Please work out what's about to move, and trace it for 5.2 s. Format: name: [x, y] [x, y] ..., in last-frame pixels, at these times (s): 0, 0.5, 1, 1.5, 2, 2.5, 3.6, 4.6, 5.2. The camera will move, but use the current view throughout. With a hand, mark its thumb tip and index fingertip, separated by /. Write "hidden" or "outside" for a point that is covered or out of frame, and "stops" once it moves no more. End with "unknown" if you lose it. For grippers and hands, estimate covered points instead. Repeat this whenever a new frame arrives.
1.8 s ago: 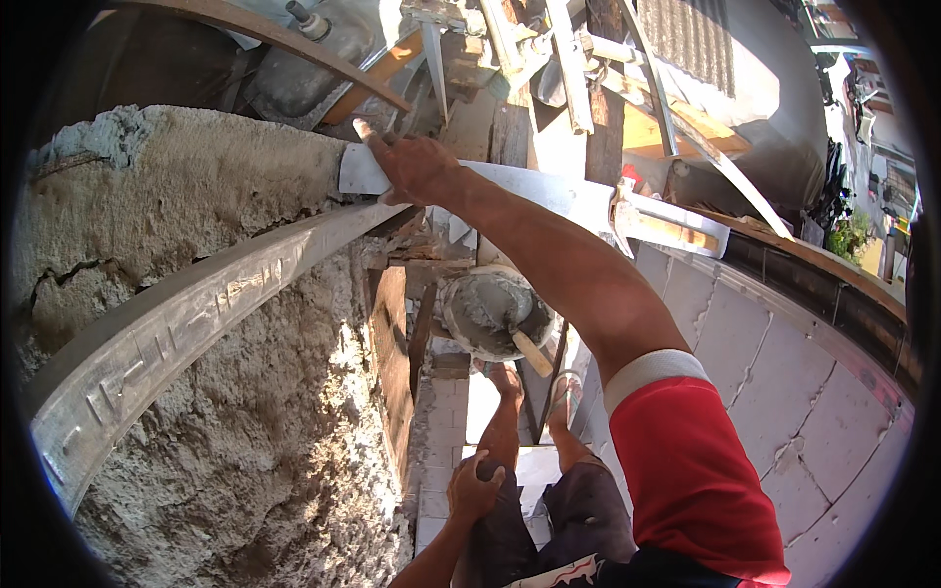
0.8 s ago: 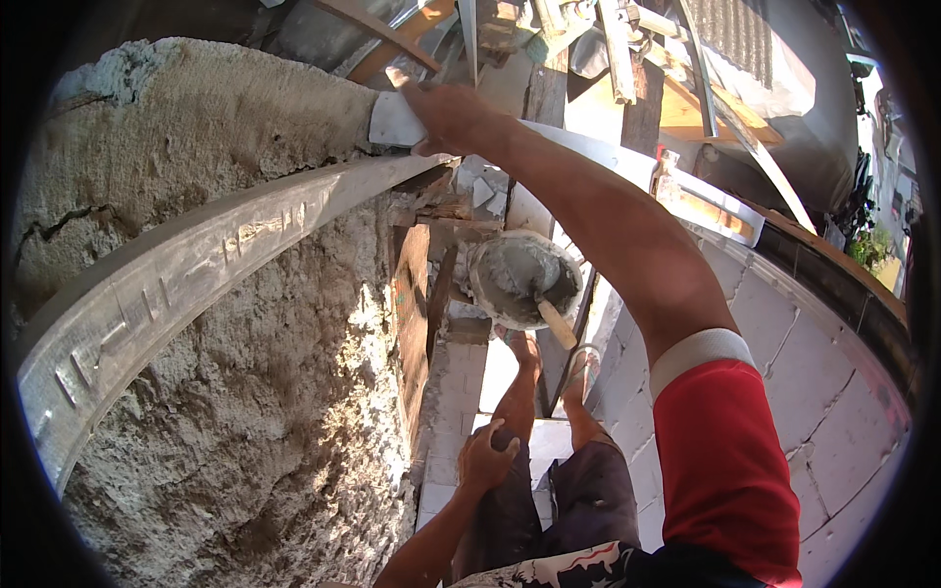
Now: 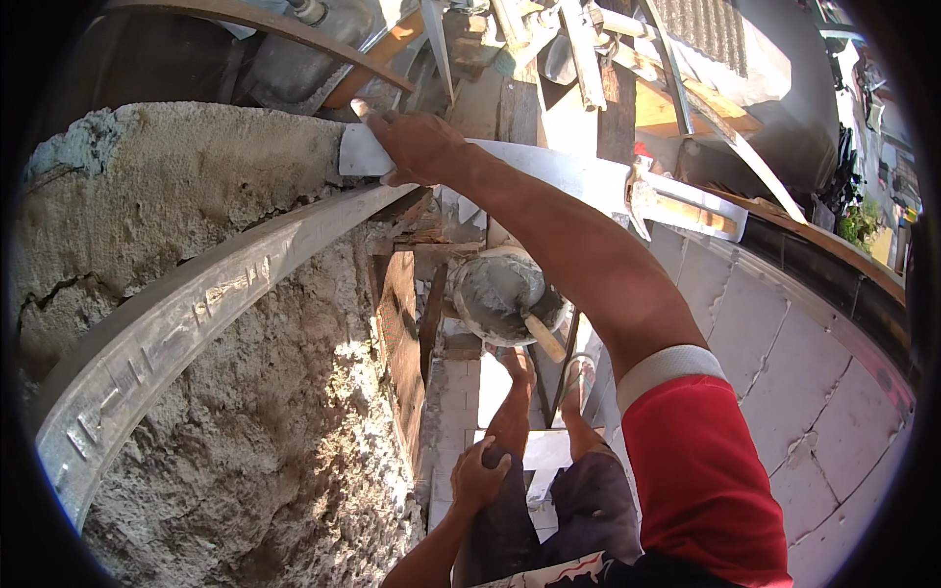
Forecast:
white aerated concrete block: [373, 153] [365, 173] [391, 215] [393, 222] [363, 244] [557, 455] [489, 406] stops
wooden-handled trowel: [528, 318] [528, 318] [528, 318] [528, 318] [528, 318] hidden [527, 401] [522, 397] [506, 401]
left hand: [508, 459]/[490, 439] [494, 473]/[476, 453] [503, 486]/[486, 467] [504, 498]/[485, 481] [503, 504]/[485, 487] [504, 527]/[471, 454] [496, 418]/[472, 408] stops
right hand: [390, 181]/[377, 118] [383, 190]/[364, 138] [386, 207]/[374, 158] [379, 209]/[358, 175] [350, 234]/[319, 183] [616, 487]/[665, 383] [532, 445]/[535, 426] [525, 437]/[528, 415] [525, 436]/[527, 417]

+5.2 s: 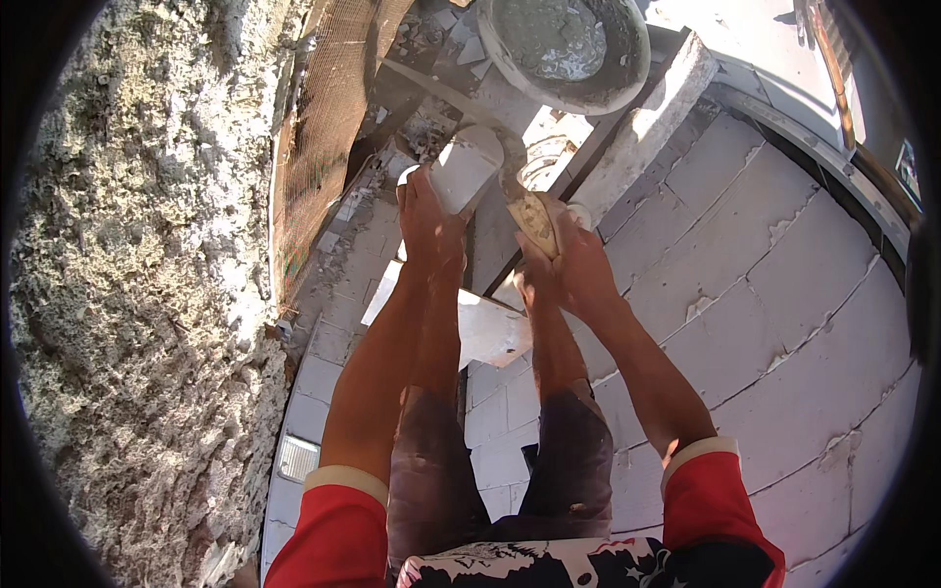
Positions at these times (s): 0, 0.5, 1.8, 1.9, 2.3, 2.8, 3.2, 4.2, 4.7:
white aerated concrete block: [462, 171] [473, 182] [467, 213] [483, 226] [850, 412] hidden hidden hidden hidden
wooden-handled trowel: [510, 162] [534, 178] [617, 110] [619, 101] [593, 57] stops
left hand: [468, 211]/[434, 174] [483, 213]/[447, 171] [482, 252]/[418, 220] [487, 278]/[423, 250] [719, 582]/[655, 371] [798, 126]/[705, 50] unknown
right hand: [524, 252]/[544, 211] [549, 250]/[567, 213] [639, 202]/[645, 171] [667, 182]/[670, 155] unknown

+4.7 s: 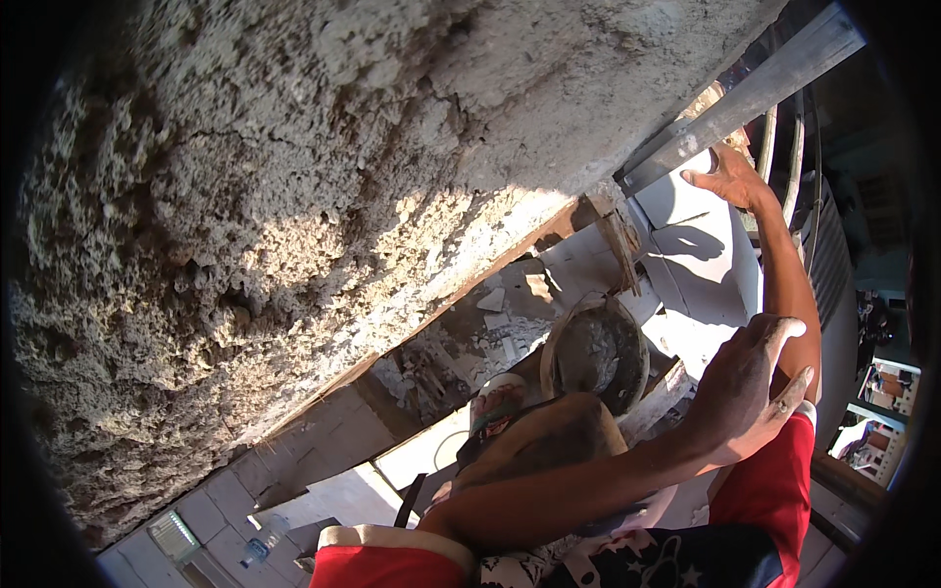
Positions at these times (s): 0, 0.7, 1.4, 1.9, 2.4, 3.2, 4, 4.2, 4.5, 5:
left hand: [797, 372]/[790, 322] [793, 371]/[782, 322] [786, 369]/[778, 320] [778, 350]/[767, 298] [775, 349]/[765, 303] [787, 366]/[782, 318] [783, 360]/[773, 312] [780, 356]/[768, 311] [781, 358]/[771, 313] [780, 341]/[768, 299]

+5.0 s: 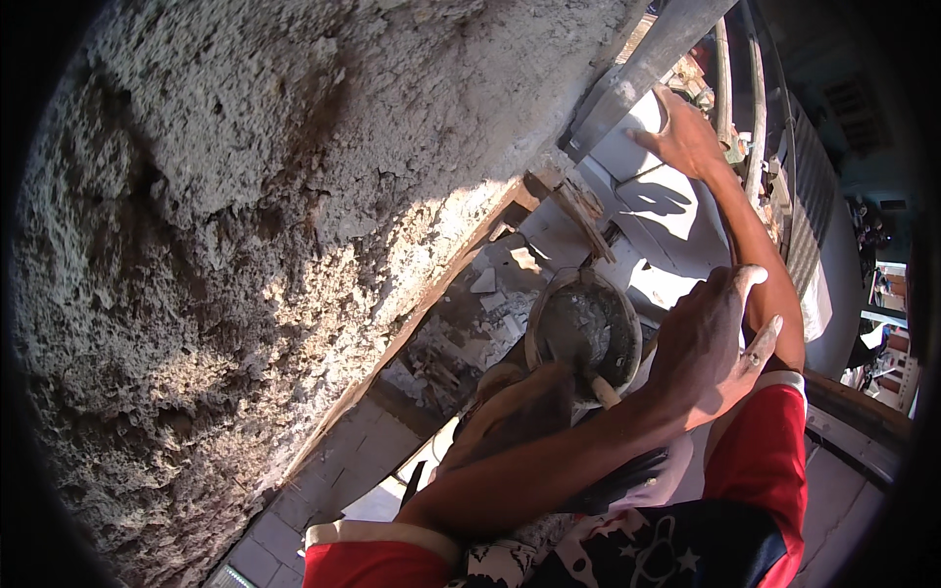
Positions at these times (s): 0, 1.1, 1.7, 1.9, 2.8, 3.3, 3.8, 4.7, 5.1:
white aerated concrete block: [628, 144] [777, 73] [578, 471] [511, 453] [476, 424] [480, 414] [483, 417] [476, 414] [469, 414]
wooden-handled trowel: [593, 378] hidden [605, 410] [599, 402] [510, 427] [521, 418] [520, 424] [512, 406] [503, 416]
left hand: [767, 320]/[748, 270] [771, 331]/[735, 265] [562, 501]/[527, 448] [503, 477]/[468, 431] [485, 440]/[454, 408] [491, 431]/[460, 401] [490, 431]/[461, 403] [483, 430]/[456, 401] [478, 432]/[450, 402]
right hand: [629, 131]/[654, 79] [818, 96]/[830, 55] [632, 438]/[652, 413] [614, 441]/[629, 425] [522, 493]/[534, 466] [524, 471]/[539, 442] [520, 477]/[533, 449] [519, 460]/[530, 432] [504, 474]/[518, 444]

